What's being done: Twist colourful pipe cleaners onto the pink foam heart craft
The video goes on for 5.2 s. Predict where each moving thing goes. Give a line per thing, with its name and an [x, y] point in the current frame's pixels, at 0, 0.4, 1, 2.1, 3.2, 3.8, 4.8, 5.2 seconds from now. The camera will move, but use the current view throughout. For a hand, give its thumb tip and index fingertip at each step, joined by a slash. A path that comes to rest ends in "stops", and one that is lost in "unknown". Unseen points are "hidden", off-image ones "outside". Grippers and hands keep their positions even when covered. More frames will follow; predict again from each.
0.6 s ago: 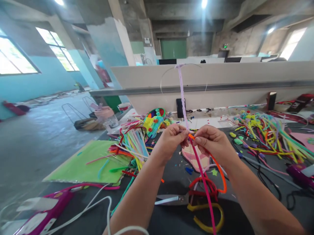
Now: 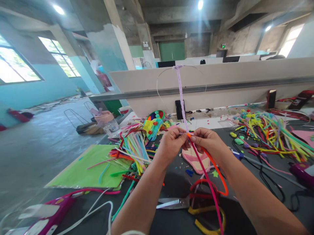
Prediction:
orange pipe cleaner: [215, 165] [210, 166] [208, 170] [191, 140] [191, 139] [196, 71] [224, 75] [187, 70]
left hand: [191, 134]/[188, 136] [189, 133]/[188, 135] [191, 134]/[190, 136] [191, 136]/[190, 139] [196, 142]/[194, 142] [193, 138]/[192, 136] [192, 135]/[190, 134] [190, 134]/[188, 135]
right hand: [191, 137]/[194, 139] [190, 136]/[191, 141] [191, 135]/[191, 140] [198, 135]/[195, 139] [193, 138]/[187, 139] [192, 138]/[190, 140] [191, 137]/[192, 138] [191, 137]/[191, 136]

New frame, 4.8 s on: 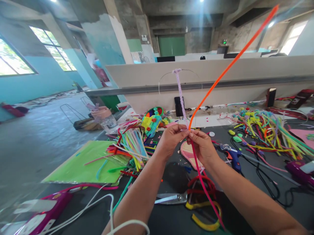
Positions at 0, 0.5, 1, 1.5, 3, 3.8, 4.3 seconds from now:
wire hoop with lilac and magenta pipe cleaners: [184, 116] [183, 116] [185, 111] [175, 114] [176, 116] [178, 116] [175, 123]
orange pipe cleaner: [226, 70] [187, 65] [167, 68] [235, 101] [185, 160] [185, 162] [189, 167]
left hand: [191, 132]/[189, 131] [189, 131]/[187, 132] [177, 123]/[174, 123] [216, 123]/[214, 129] [188, 140]/[184, 141] [189, 139]/[185, 142] [195, 136]/[189, 140]
right hand: [190, 135]/[190, 135] [190, 134]/[190, 134] [193, 131]/[193, 131] [191, 137]/[193, 140] [191, 138]/[190, 140] [192, 137]/[190, 138] [190, 139]/[189, 144]

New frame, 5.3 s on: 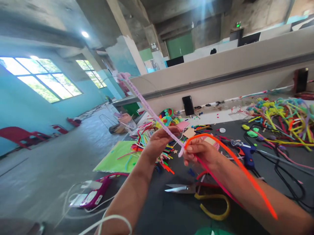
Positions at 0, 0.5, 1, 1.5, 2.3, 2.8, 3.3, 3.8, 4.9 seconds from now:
wire hoop with lilac and magenta pipe cleaners: [167, 131] [156, 144] [167, 128] [170, 126] [181, 114] [183, 110] [200, 116] [200, 117] [209, 110]
orange pipe cleaner: [231, 153] [214, 145] [178, 154] [195, 167] [197, 158] [192, 144] [190, 157] [186, 155] [207, 135]
left hand: [173, 140]/[175, 133] [187, 142]/[184, 147] [178, 146]/[179, 142] [185, 144]/[184, 148] [191, 133]/[190, 132] [191, 124]/[189, 125] [200, 130]/[197, 134] [199, 134]/[196, 136] [208, 142]/[207, 143]
right hand: [188, 150]/[191, 155] [181, 159]/[183, 163] [184, 144]/[183, 144] [188, 141]/[185, 143] [193, 133]/[192, 136] [196, 132]/[191, 130] [197, 130]/[199, 130] [194, 132]/[198, 132] [201, 125]/[203, 128]

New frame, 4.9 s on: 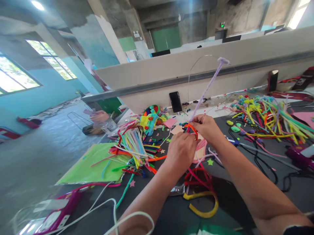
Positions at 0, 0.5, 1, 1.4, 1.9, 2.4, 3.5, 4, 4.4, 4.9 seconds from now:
wire hoop with lilac and magenta pipe cleaners: [198, 106] [193, 110] [192, 110] [185, 111] [186, 110] [185, 110] [193, 113] [195, 111] [192, 113] [184, 119]
orange pipe cleaner: [195, 133] [188, 146] [190, 147] [192, 152] [192, 162] [189, 160] [185, 158] [190, 158] [187, 166] [188, 178]
left hand: [197, 140]/[196, 142] [190, 131]/[190, 133] [194, 134]/[192, 134] [187, 132]/[187, 133] [187, 132]/[185, 135] [188, 132]/[186, 136] [190, 133]/[190, 138] [187, 129]/[191, 132] [193, 140]/[199, 140] [189, 147]/[199, 154]
right hand: [189, 122]/[192, 126] [187, 128]/[191, 132] [189, 129]/[192, 131] [185, 133]/[187, 130] [185, 133]/[188, 129] [188, 132]/[188, 129] [188, 130]/[193, 132] [189, 126]/[192, 129] [186, 129]/[190, 133] [181, 136]/[186, 139]

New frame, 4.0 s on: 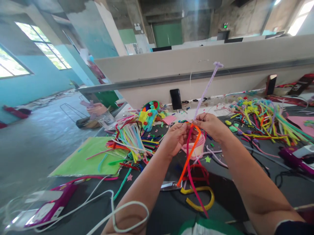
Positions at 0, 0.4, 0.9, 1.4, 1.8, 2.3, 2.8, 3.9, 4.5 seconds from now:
wire hoop with lilac and magenta pipe cleaners: [198, 108] [194, 110] [187, 115] [187, 115] [189, 113] [186, 115] [184, 115] [168, 108] [174, 106]
orange pipe cleaner: [190, 153] [187, 161] [188, 172] [196, 172] [170, 149] [163, 151] [168, 154] [169, 150] [175, 150]
left hand: [189, 125]/[192, 128] [194, 137]/[200, 137] [190, 143]/[199, 150] [198, 146]/[201, 153] [176, 130]/[177, 135] [181, 134]/[183, 132] [186, 127]/[185, 130] [178, 120]/[177, 123] [180, 122]/[180, 127]
right hand: [191, 122]/[194, 126] [188, 125]/[191, 129] [183, 132]/[187, 135] [183, 132]/[188, 136] [185, 130]/[189, 132] [184, 134]/[190, 136] [184, 133]/[185, 136] [178, 129]/[182, 131] [182, 127]/[184, 129]

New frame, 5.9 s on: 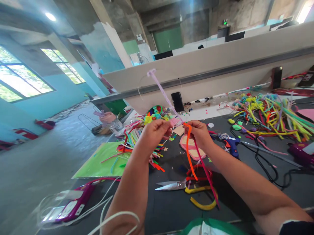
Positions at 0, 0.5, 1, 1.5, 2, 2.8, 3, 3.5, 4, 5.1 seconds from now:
wire hoop with lilac and magenta pipe cleaners: [171, 106] [163, 114] [161, 118] [161, 119] [155, 118] [161, 117] [163, 118] [164, 118] [166, 118] [194, 110]
orange pipe cleaner: [188, 151] [176, 157] [190, 156] [214, 137] [213, 130] [193, 149] [196, 156] [198, 156] [198, 160] [209, 156]
left hand: [177, 123]/[177, 127] [181, 127]/[179, 131] [179, 128]/[178, 131] [180, 132]/[178, 131] [172, 126]/[169, 130] [180, 130]/[177, 133] [181, 131]/[178, 133] [177, 128]/[179, 131] [178, 127]/[178, 132] [198, 147]/[202, 142]
right hand: [185, 128]/[185, 129] [180, 131]/[180, 133] [179, 130]/[180, 135] [182, 134]/[182, 135] [182, 129]/[184, 136] [179, 134]/[181, 136] [179, 135]/[182, 136] [179, 135]/[182, 136] [178, 136]/[182, 136] [195, 120]/[198, 122]

